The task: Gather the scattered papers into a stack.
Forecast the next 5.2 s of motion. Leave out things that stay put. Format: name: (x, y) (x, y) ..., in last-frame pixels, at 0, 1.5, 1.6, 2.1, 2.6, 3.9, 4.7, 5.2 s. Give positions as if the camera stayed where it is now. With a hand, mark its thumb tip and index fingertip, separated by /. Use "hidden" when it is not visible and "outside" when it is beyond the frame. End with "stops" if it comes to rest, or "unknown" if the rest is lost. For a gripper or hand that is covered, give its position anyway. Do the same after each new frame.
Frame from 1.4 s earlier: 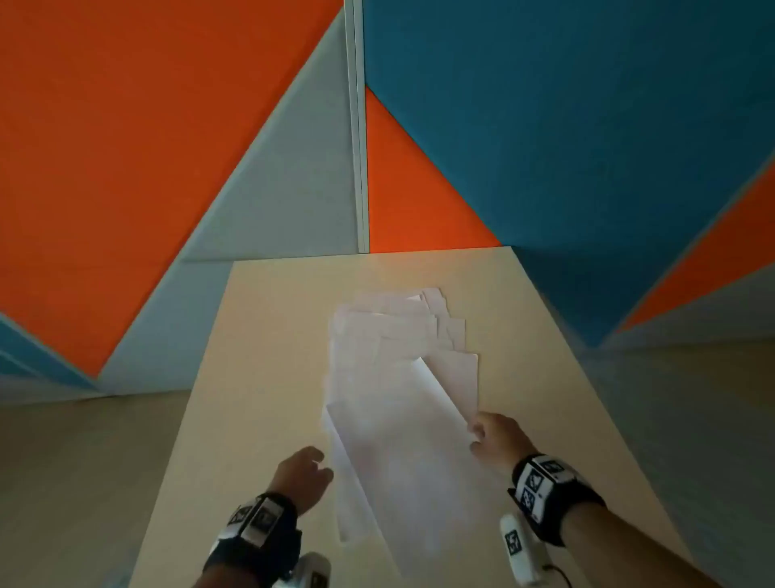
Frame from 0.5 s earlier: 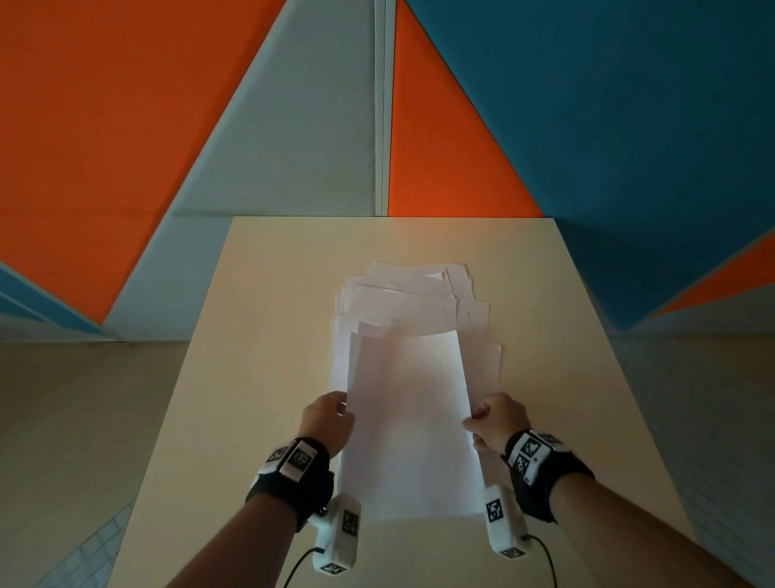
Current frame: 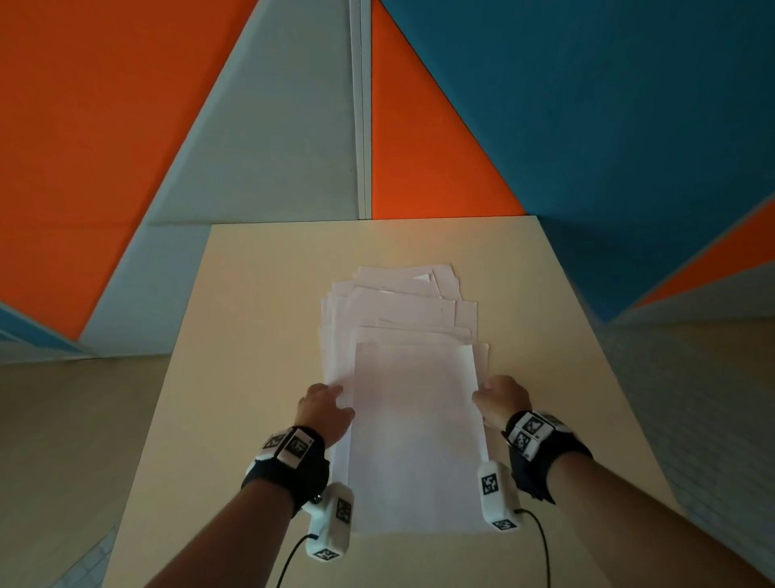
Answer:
stack of white papers: (409, 406) (402, 389) (401, 389) (396, 389) (397, 391) (404, 390) (394, 377) (388, 361)
left hand: (348, 410)/(340, 387) (343, 371)/(326, 354) (348, 368)/(332, 350) (346, 360)/(331, 341) (347, 378)/(329, 367) (351, 370)/(355, 353) (351, 370)/(338, 347) (353, 370)/(340, 352)
right hand: (483, 402)/(487, 403) (469, 363)/(478, 368) (460, 359)/(469, 362) (456, 341)/(464, 346) (470, 375)/(477, 380) (460, 387)/(458, 376) (443, 524)/(402, 417) (401, 459)/(392, 389)

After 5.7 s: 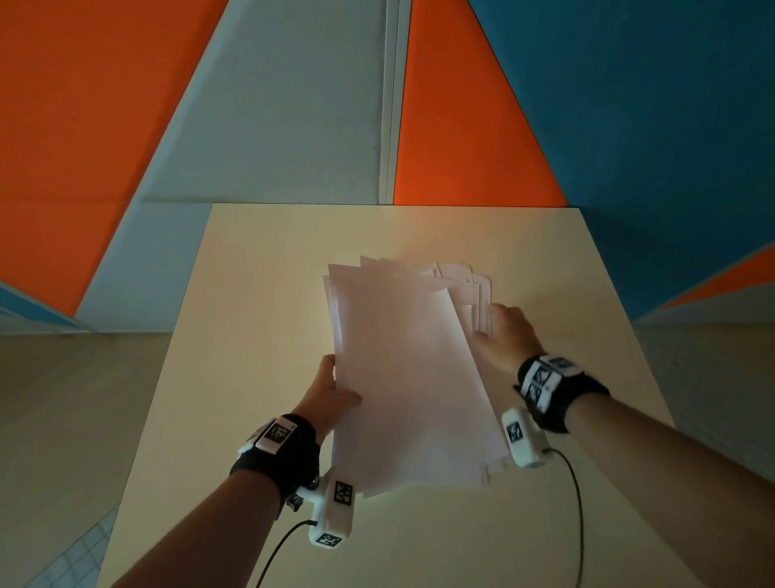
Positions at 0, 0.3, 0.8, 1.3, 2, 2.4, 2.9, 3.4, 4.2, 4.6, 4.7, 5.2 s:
stack of white papers: (412, 378) (412, 378) (408, 372) (409, 370) (416, 386) (410, 405) (401, 413) (408, 411) stops
left hand: (362, 401)/(355, 366) (364, 384)/(353, 344) (363, 378)/(349, 334) (360, 360)/(350, 324) (368, 363)/(361, 321) (339, 375)/(333, 343) (320, 494)/(309, 484) (361, 479)/(337, 471) (337, 470)/(318, 442) (337, 390)/(327, 370) (339, 393)/(327, 375) (368, 347)/(352, 343)
right hand: (478, 334)/(487, 321) (488, 311)/(489, 315) (462, 297)/(466, 281) (454, 289)/(455, 269) (441, 319)/(451, 276) (454, 325)/(469, 297) (453, 333)/(475, 319) (465, 323)/(478, 324) (509, 347)/(504, 348) (485, 446)/(481, 442) (473, 440)/(472, 431) (495, 411)/(493, 410)

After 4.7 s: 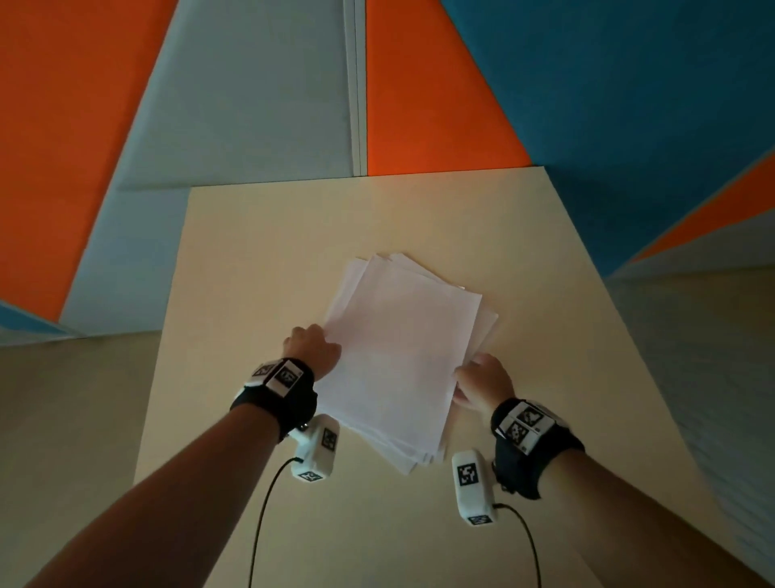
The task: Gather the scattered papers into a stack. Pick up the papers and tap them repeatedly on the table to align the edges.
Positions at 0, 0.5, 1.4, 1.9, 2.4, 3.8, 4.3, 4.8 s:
stack of white papers: (397, 356) (396, 357) (398, 353) (395, 348) (398, 346) (405, 291) (416, 287) (421, 305)
left hand: (331, 348)/(319, 336) (355, 306)/(340, 306) (354, 300)/(342, 304) (323, 343)/(310, 341) (333, 358)/(322, 360) (344, 334)/(354, 294) (345, 324)/(346, 294) (358, 312)/(349, 283)
right hand: (458, 378)/(457, 372) (476, 349)/(475, 349) (473, 335)/(474, 337) (460, 377)/(456, 382) (441, 406)/(455, 406) (440, 350)/(456, 338) (460, 321)/(459, 303) (455, 330)/(460, 309)

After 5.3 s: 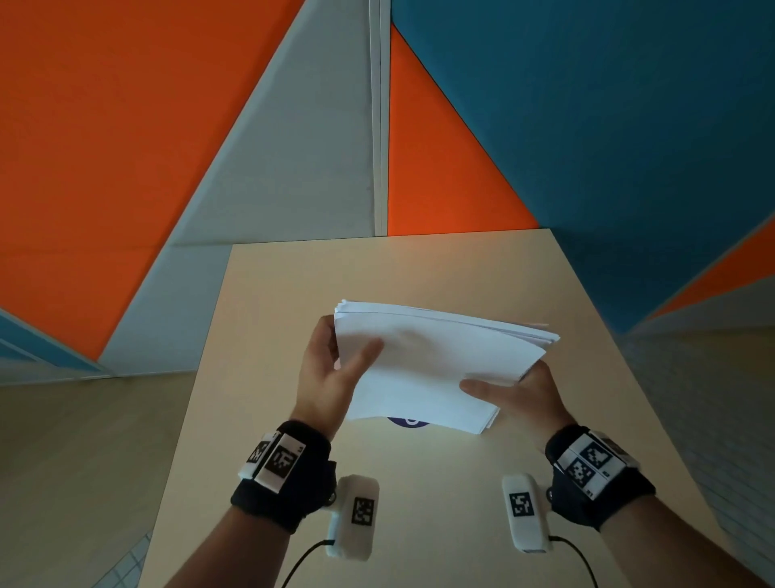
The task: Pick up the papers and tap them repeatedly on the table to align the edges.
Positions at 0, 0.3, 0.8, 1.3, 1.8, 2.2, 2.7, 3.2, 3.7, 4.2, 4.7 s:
stack of white papers: (434, 364) (436, 369) (432, 374) (429, 366) (431, 362) (434, 341) (429, 335) (435, 360) (428, 374) stops
left hand: (379, 340)/(365, 323) (361, 298)/(364, 317) (353, 302)/(359, 322) (361, 309)/(366, 326) (374, 368)/(377, 342) (391, 323)/(394, 289) (389, 321)/(387, 338) (361, 349)/(369, 347) (360, 369)/(363, 355) (338, 329)/(347, 341) (341, 332)/(354, 335)
right hand: (464, 388)/(473, 361) (467, 390)/(474, 359) (464, 386)/(474, 360) (459, 388)/(467, 367) (454, 389)/(461, 373) (473, 356)/(490, 365) (490, 341)/(502, 316) (498, 359)/(507, 321) (496, 371)/(494, 363) (490, 369)/(492, 361) (487, 370)/(488, 355)

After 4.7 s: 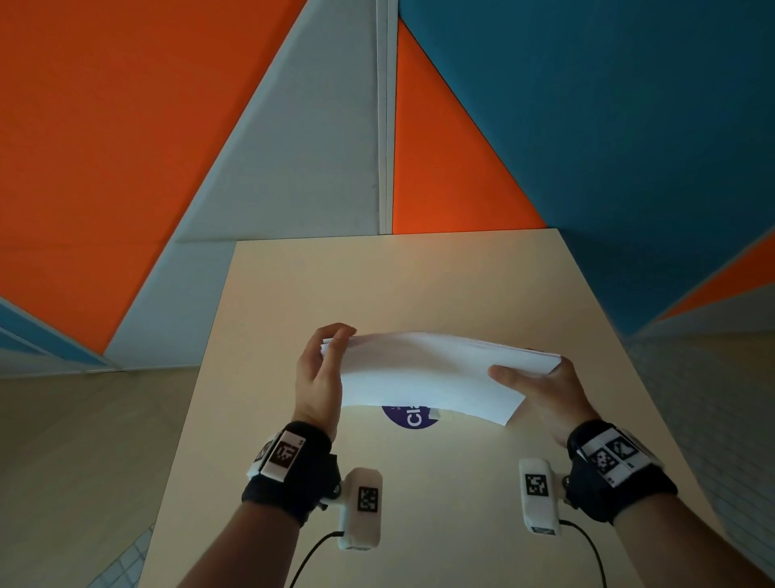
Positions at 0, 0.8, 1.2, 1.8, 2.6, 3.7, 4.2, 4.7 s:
stack of white papers: (432, 372) (430, 377) (429, 375) (441, 357) (414, 310) (414, 368) (418, 367) (422, 369)
left hand: (343, 333)/(357, 336) (324, 321)/(338, 345) (326, 322)/(337, 341) (355, 384)/(354, 368) (367, 343)/(384, 334) (336, 314)/(350, 333) (340, 309)/(353, 335) (345, 312)/(355, 338)
right hand: (491, 373)/(492, 358) (482, 376)/(484, 364) (482, 378)/(483, 369) (508, 360)/(506, 350) (509, 347)/(532, 312) (468, 352)/(464, 339) (475, 342)/(472, 330) (523, 326)/(480, 326)

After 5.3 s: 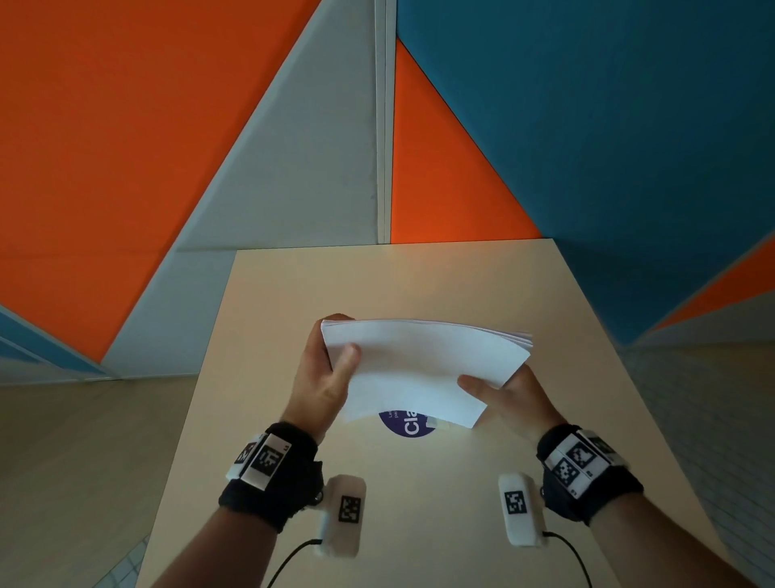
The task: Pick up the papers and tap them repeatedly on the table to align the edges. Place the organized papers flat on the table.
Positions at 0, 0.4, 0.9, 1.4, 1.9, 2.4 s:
stack of white papers: (420, 369) (425, 358) (424, 354) (416, 344) (411, 402) (412, 406)
left hand: (359, 340)/(362, 332) (366, 381)/(375, 381) (363, 381)/(371, 386) (364, 390)/(371, 379) (369, 434)/(370, 436) (369, 439)/(353, 433)
right hand: (460, 380)/(463, 369) (455, 387)/(455, 380) (456, 379)/(454, 375) (455, 374)/(459, 376) (448, 422)/(464, 429) (447, 420)/(477, 400)

